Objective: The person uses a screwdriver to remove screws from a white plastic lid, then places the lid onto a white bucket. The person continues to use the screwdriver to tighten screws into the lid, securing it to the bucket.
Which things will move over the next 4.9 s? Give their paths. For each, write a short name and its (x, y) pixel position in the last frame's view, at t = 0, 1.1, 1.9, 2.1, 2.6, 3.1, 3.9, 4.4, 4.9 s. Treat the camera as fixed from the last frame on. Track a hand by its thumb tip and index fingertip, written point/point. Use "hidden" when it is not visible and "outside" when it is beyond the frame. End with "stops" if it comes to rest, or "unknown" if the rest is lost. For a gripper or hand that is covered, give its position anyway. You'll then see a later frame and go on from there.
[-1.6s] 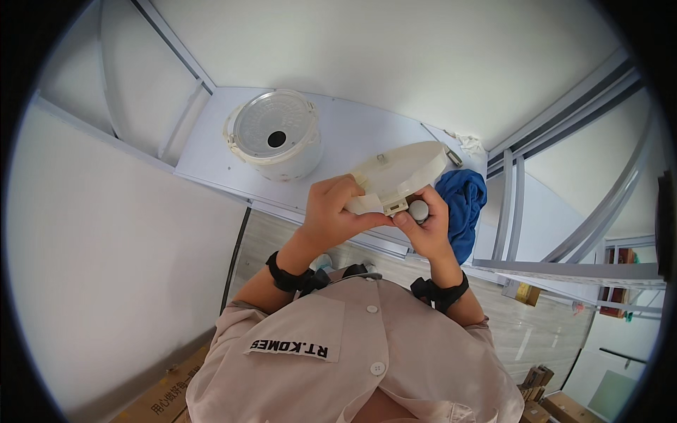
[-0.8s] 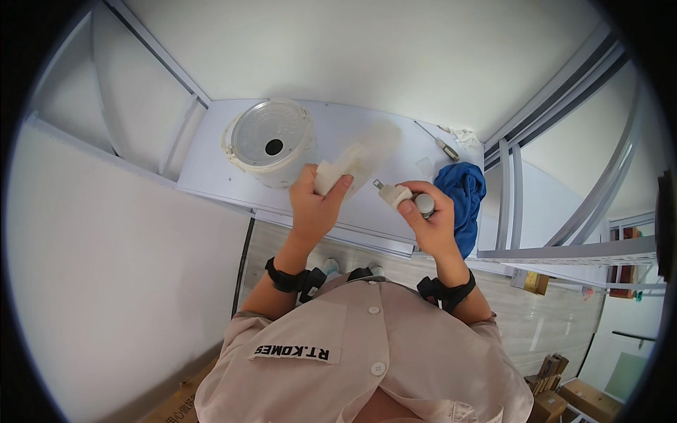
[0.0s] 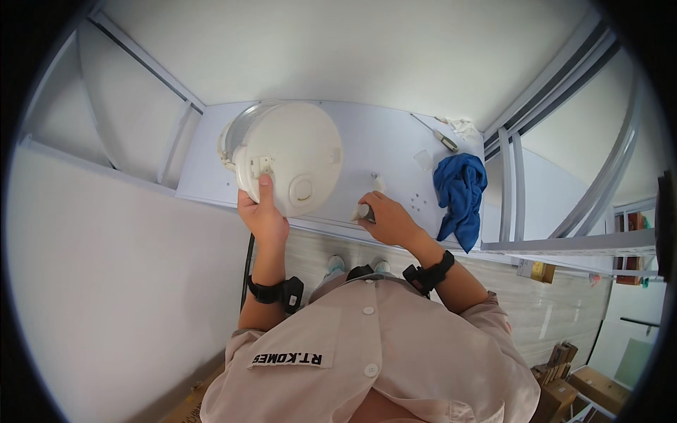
round white plastic lid: (291, 159) (333, 171) (361, 181) (358, 179) (355, 183) (353, 184) (364, 189) (357, 189) (365, 183)
large gray-handled screwdriver: (364, 213) (378, 193) (422, 183) (406, 192) (397, 186) (389, 154) hidden hidden hidden
small white plastic latch: (379, 185) (386, 156) stops
left hand: (263, 174)/(259, 165) (325, 201)/(310, 208) (344, 218)/(344, 220) (340, 219)/(340, 221) (337, 222)/(338, 223) (342, 221)/(342, 224) (341, 212)/(318, 166) (326, 213)/(329, 173) (340, 208)/(338, 172)
right hand: (361, 223)/(362, 205) (378, 201)/(374, 182) (407, 183)/(413, 168) (396, 193)/(397, 179) (385, 212)/(383, 198) (384, 207)/(386, 195) (405, 189)/(406, 171) (387, 194)/(401, 166) (352, 210)/(359, 178)

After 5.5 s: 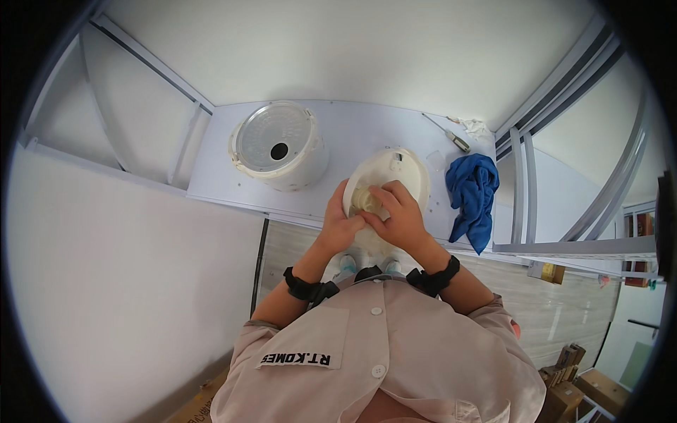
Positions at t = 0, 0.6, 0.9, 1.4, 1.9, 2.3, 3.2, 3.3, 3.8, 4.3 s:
round white plastic lid: (388, 196) (374, 192) (361, 188) (348, 192) (351, 197) (353, 198) (383, 200) (375, 197) (370, 192) (378, 194)
small yellowish valve cap: (365, 199) (385, 195) (400, 182) (423, 181) (419, 179) (415, 180) (416, 180) (416, 180) (417, 180) hidden
small translucent sealing ring: hidden hidden hidden hidden hidden hidden (383, 199) (394, 188) (424, 194) hidden
left hand: (359, 220)/(365, 180) (351, 214)/(350, 172) (337, 210)/(333, 172) (325, 215)/(319, 179) (326, 222)/(323, 186) (330, 223)/(326, 183) (361, 219)/(363, 179) (355, 215)/(355, 176) (340, 210)/(339, 175) (343, 209)/(344, 175)
right hand: (362, 215)/(371, 189) (377, 209)/(390, 184) (396, 196)/(407, 171) (418, 189)/(427, 174) (418, 190)/(423, 177) (416, 186)/(422, 174) (386, 195)/(389, 187) (397, 189)/(402, 181) (426, 195)/(434, 193) (423, 190)/(421, 189)

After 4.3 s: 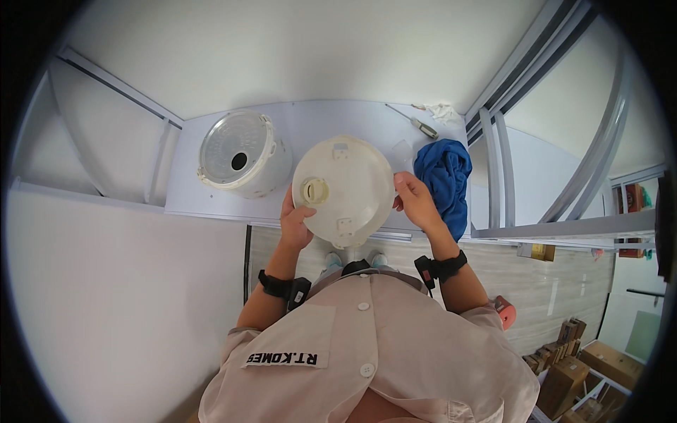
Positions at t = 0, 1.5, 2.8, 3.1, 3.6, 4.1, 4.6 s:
round white plastic lid: (344, 191) (411, 172) (383, 165) stops
white bucket-shaped cooker body with metal interior: (243, 154) (243, 154) (243, 154) (243, 154) (243, 154) (258, 146) (270, 149)
large gray-handled screwdriver: hidden hidden (346, 191) (361, 195) (360, 179) (286, 146) (272, 145)
left hand: (309, 211)/(307, 176) (383, 194)/(366, 182) (346, 213)/(337, 200) (362, 218)/(354, 200) (353, 216)/(342, 187) (248, 177)/(242, 173) (262, 179)/(260, 171)
right hand: (390, 182)/(388, 181) (450, 189)/(449, 182) (410, 180)/(422, 169) (382, 206)/(385, 196) (356, 194)/(349, 182) (284, 168)/(298, 141) (277, 165)/(298, 154)

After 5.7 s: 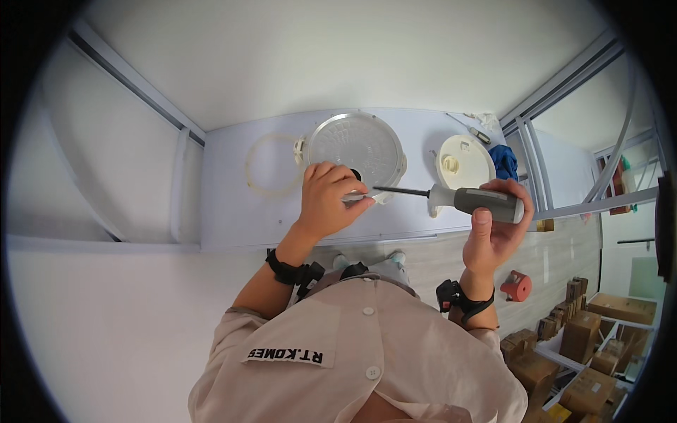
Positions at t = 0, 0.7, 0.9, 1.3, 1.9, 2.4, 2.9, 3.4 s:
large gray-handled screwdriver: (457, 198) (416, 187) (413, 184) (415, 180) (409, 181) (396, 179) (396, 168) (397, 175)
right hand: (469, 209)/(509, 178) (416, 195)/(459, 147) (406, 195)/(442, 147) (408, 192)/(445, 145) (398, 193)/(436, 146) (390, 200)/(408, 137) (382, 186)/(405, 131) (378, 190)/(397, 150)

